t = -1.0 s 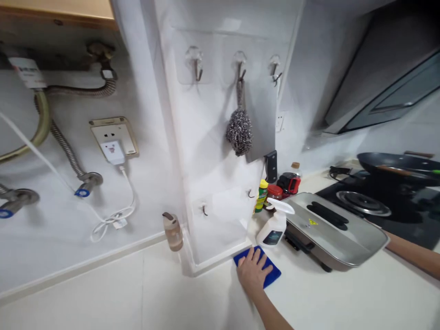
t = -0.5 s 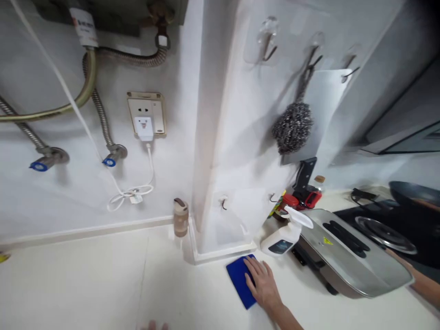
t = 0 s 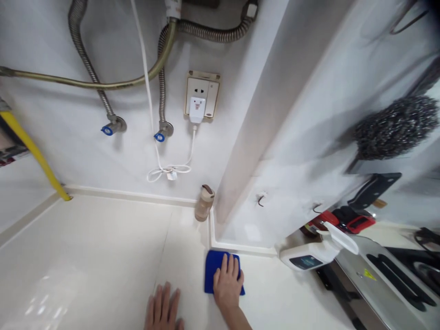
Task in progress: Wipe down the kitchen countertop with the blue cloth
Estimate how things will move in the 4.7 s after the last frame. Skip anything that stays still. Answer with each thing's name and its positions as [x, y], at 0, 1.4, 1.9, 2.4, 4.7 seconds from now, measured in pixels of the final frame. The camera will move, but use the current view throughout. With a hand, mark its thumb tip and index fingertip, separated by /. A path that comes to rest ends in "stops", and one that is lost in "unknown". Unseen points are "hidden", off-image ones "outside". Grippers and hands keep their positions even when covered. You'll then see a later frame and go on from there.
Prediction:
blue cloth: [223, 273] outside [277, 300] [252, 276] [183, 304]
right hand: [218, 271]/[226, 254] outside [273, 298]/[276, 280] [246, 274]/[253, 259] unknown

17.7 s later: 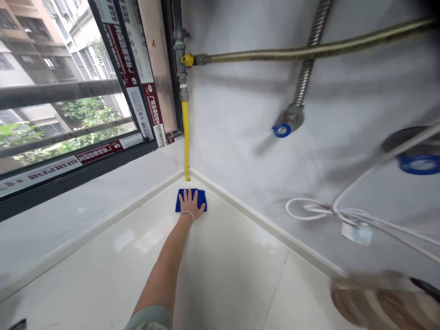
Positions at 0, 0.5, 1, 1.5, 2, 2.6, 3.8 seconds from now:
blue cloth: [191, 200] [223, 256] outside hidden outside outside outside
left hand: [204, 204]/[196, 191] [242, 272]/[232, 242] outside unknown

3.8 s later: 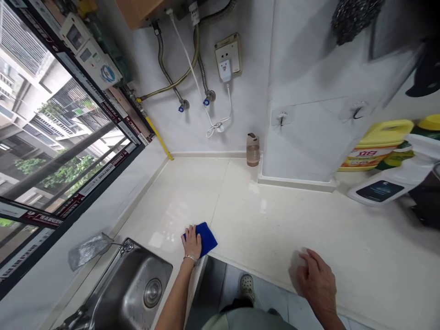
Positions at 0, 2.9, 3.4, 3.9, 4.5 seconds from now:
blue cloth: [200, 240] [225, 164] [227, 168] [259, 210] [272, 232]
left hand: [195, 233]/[193, 225] [233, 165]/[228, 157] [234, 170]/[231, 161] [270, 224]/[270, 204] [262, 222]/[268, 212]

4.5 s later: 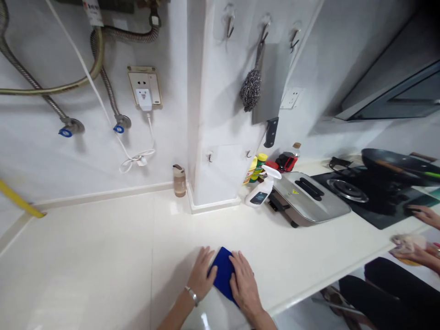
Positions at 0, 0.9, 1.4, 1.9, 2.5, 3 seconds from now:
blue cloth: [225, 274] [278, 261] [297, 245] [247, 226] [213, 261] hidden
right hand: [234, 276]/[230, 259] [279, 261]/[275, 247] [293, 244]/[300, 235] [241, 220]/[248, 211] [216, 267]/[204, 252] unknown

